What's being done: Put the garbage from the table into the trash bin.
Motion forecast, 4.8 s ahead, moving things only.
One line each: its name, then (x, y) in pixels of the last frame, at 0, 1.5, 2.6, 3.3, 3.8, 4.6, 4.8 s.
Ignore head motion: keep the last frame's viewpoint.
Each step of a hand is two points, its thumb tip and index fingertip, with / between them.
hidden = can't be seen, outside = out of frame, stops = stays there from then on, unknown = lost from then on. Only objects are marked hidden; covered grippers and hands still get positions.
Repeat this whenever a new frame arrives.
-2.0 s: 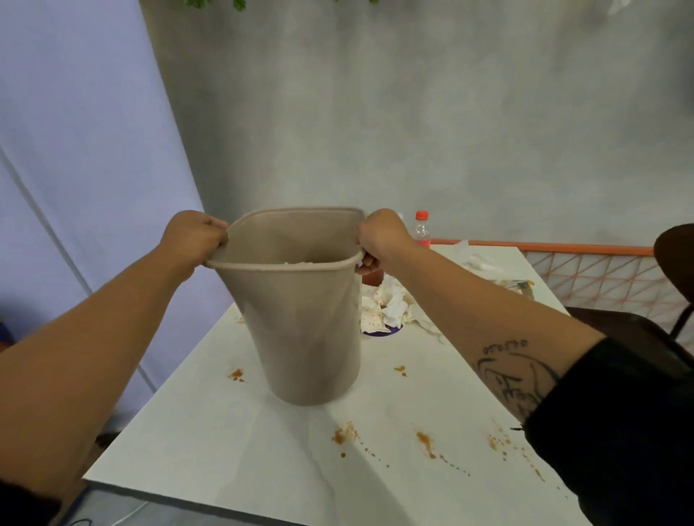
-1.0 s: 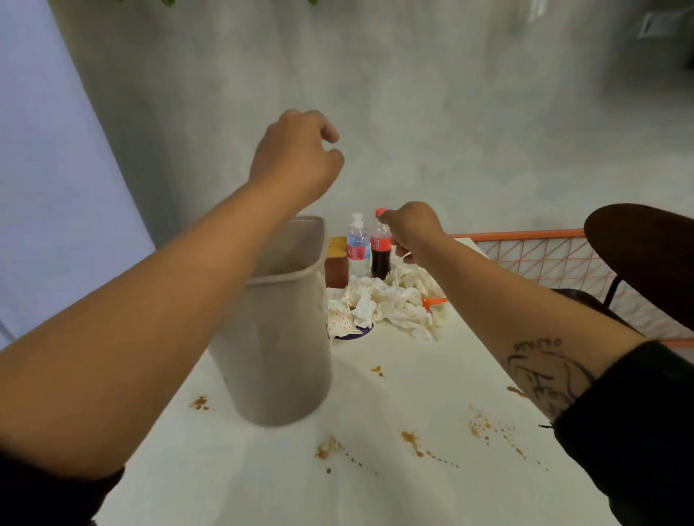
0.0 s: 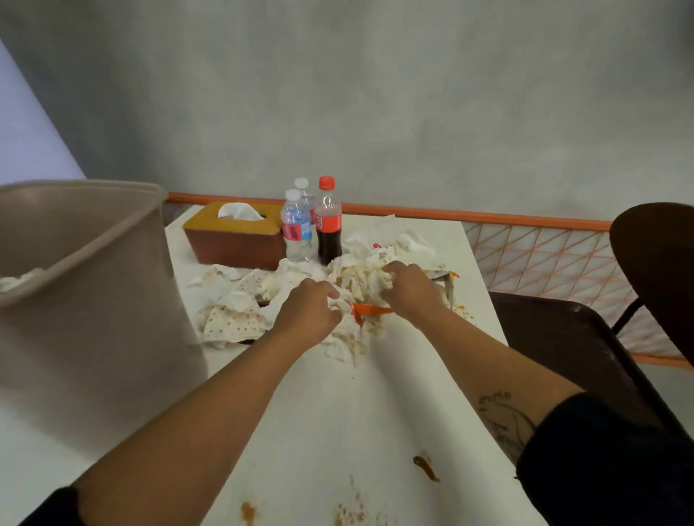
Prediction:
crumpled white tissue wad: (325, 298) (286, 290) (271, 311) (279, 302) (197, 160) (47, 265) (47, 265)
crumpled white napkin: hidden hidden (353, 300) (310, 259) (179, 91) (57, 249) (57, 249)
orange wrapper: (370, 311) hidden (354, 308) (361, 338) stops
left hand: (344, 308)/(338, 292) (276, 278)/(272, 272) (284, 286)/(274, 278) (289, 273)/(283, 266) (229, 136)/(226, 140) outside outside
right hand: (388, 288)/(385, 264) (296, 313)/(300, 277) (352, 314)/(343, 289) (324, 258)/(312, 251) (220, 113)/(197, 90) (52, 172)/(53, 173) (84, 154)/(61, 147)

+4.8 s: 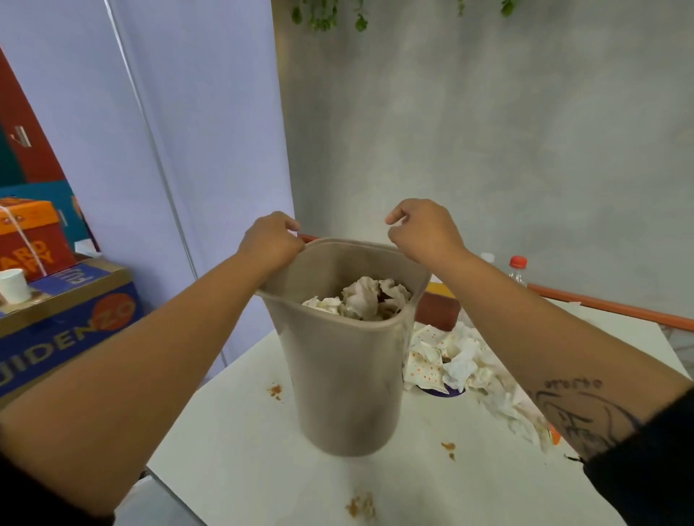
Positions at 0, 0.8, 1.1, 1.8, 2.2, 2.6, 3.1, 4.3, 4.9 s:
beige trash bin: (342, 349) (306, 334) (223, 353) (197, 365) (216, 363) stops
left hand: (302, 240)/(298, 223) (226, 255)/(223, 256) (142, 263)/(140, 264) (112, 285)/(104, 294) (208, 209)/(193, 193) (409, 235)/(401, 221) (483, 346)/(476, 334) (473, 344)/(488, 353) (373, 357)/(378, 361)
right hand: (399, 229)/(384, 223) (384, 222)/(375, 220) (312, 251)/(305, 254) (284, 276)/(271, 280) (310, 238)/(324, 256) (466, 269)/(467, 275) (577, 379)/(571, 376) (474, 366)/(466, 373) (416, 363)/(413, 333)

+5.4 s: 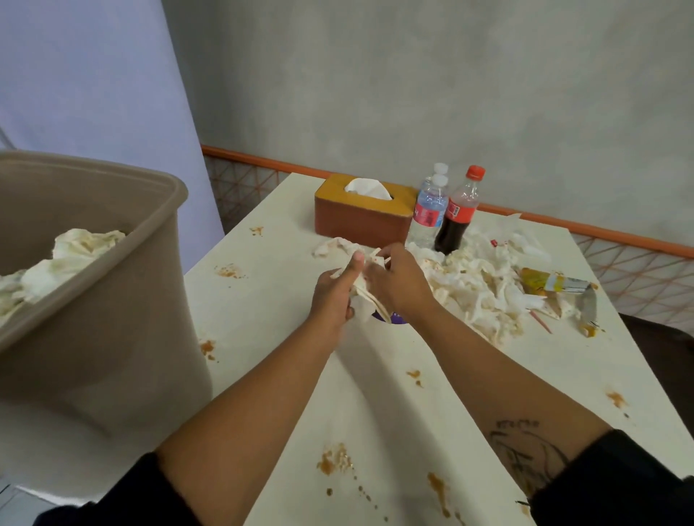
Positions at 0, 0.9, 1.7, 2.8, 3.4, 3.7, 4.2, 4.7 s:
polka-dot paper wrapper: (367, 291) (319, 322) (326, 312) outside (73, 265) (68, 249) stops
left hand: (361, 252)/(366, 274) (310, 302)/(309, 303) (321, 295)/(321, 294) outside outside/(42, 299) (18, 79)/(43, 98) (439, 110)/(403, 117) (378, 261)/(373, 267)
right hand: (368, 260)/(376, 258) (386, 275)/(382, 258) (387, 259)/(390, 246) outside outside/(35, 248) (84, 96)/(98, 107) (421, 159)/(410, 159) (398, 285)/(393, 251)

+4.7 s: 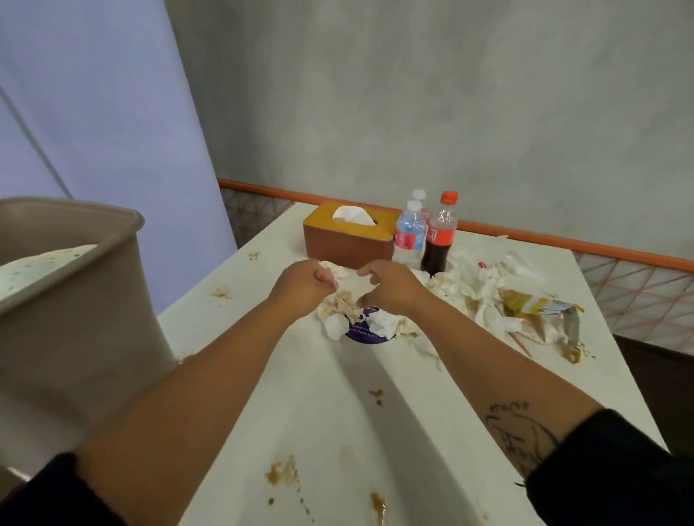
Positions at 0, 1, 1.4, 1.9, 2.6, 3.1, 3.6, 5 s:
stained tissue wad: (337, 312) (326, 296) (323, 296) (286, 324) (282, 327) (274, 331) (291, 319) outside
small twisted white tissue: (337, 269) (337, 269) (337, 269) (337, 269) (337, 269) (321, 280) (327, 270) outside
left hand: (335, 282)/(331, 288) (311, 270)/(319, 276) (326, 273)/(341, 274) (289, 308)/(285, 309) (284, 309)/(281, 310) (279, 313)/(275, 312) (291, 302)/(290, 300) outside
right hand: (357, 305)/(357, 273) (322, 311)/(319, 291) (315, 305)/(316, 290) (323, 293)/(319, 275) (336, 265)/(328, 258) (311, 281)/(320, 271) (321, 266)/(320, 253) outside

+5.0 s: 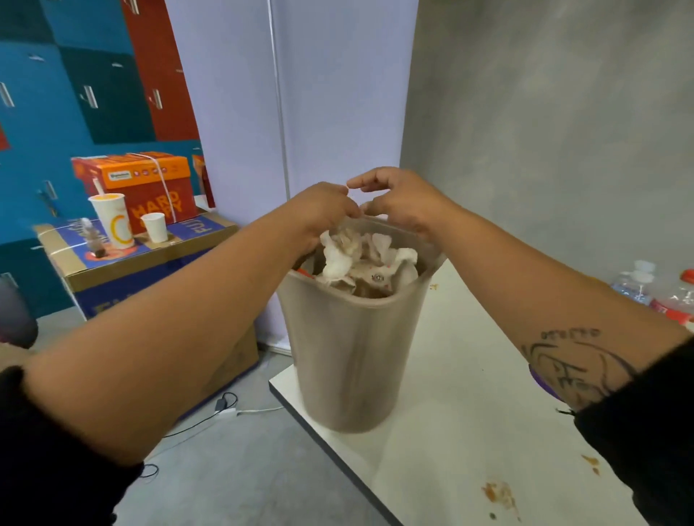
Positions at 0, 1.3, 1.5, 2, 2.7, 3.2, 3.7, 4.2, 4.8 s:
bunch of white tissues: hidden (618, 394) (618, 394) (618, 394) (625, 401) (685, 391) (647, 387) (650, 383) (617, 406)
left hand: (357, 218)/(350, 199) (482, 193)/(485, 193) (569, 226)/(563, 221) outside/(693, 373) (638, 419)/(634, 416) (653, 357)/(664, 383) (671, 339)/outside (670, 353)/(669, 368) (641, 384)/(649, 388)
right hand: (359, 211)/(347, 189) (493, 205)/(489, 204) (574, 230)/(570, 228) outside outside/(674, 418) outside (671, 374)/(667, 362) outside/(686, 360) (658, 388)/(643, 381)

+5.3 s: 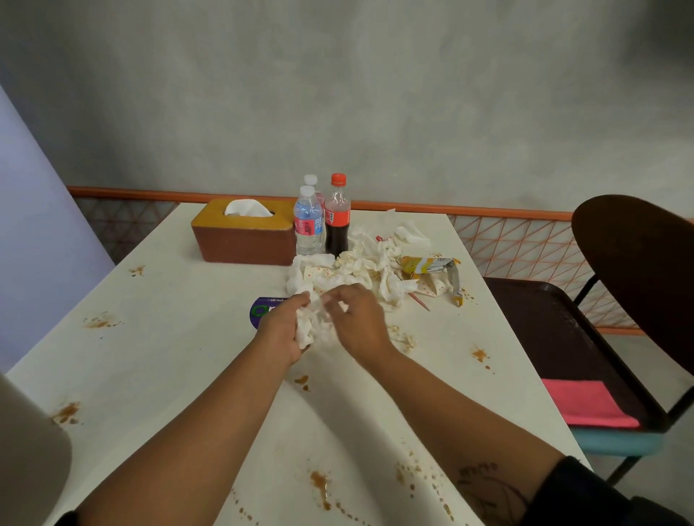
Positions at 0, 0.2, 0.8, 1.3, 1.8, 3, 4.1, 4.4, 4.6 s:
bunch of white tissues: (310, 322) (314, 327) (319, 335) (319, 337) (328, 327) outside outside outside outside
left hand: (315, 296)/(316, 300) (321, 308)/(316, 310) (328, 313)/(330, 318) (326, 316)/(327, 321) (337, 303)/(336, 309) outside outside outside outside
right hand: (327, 296)/(322, 298) (401, 314)/(388, 303) (411, 331)/(403, 330) (390, 333)/(388, 329) (347, 314)/(329, 304) outside outside outside outside

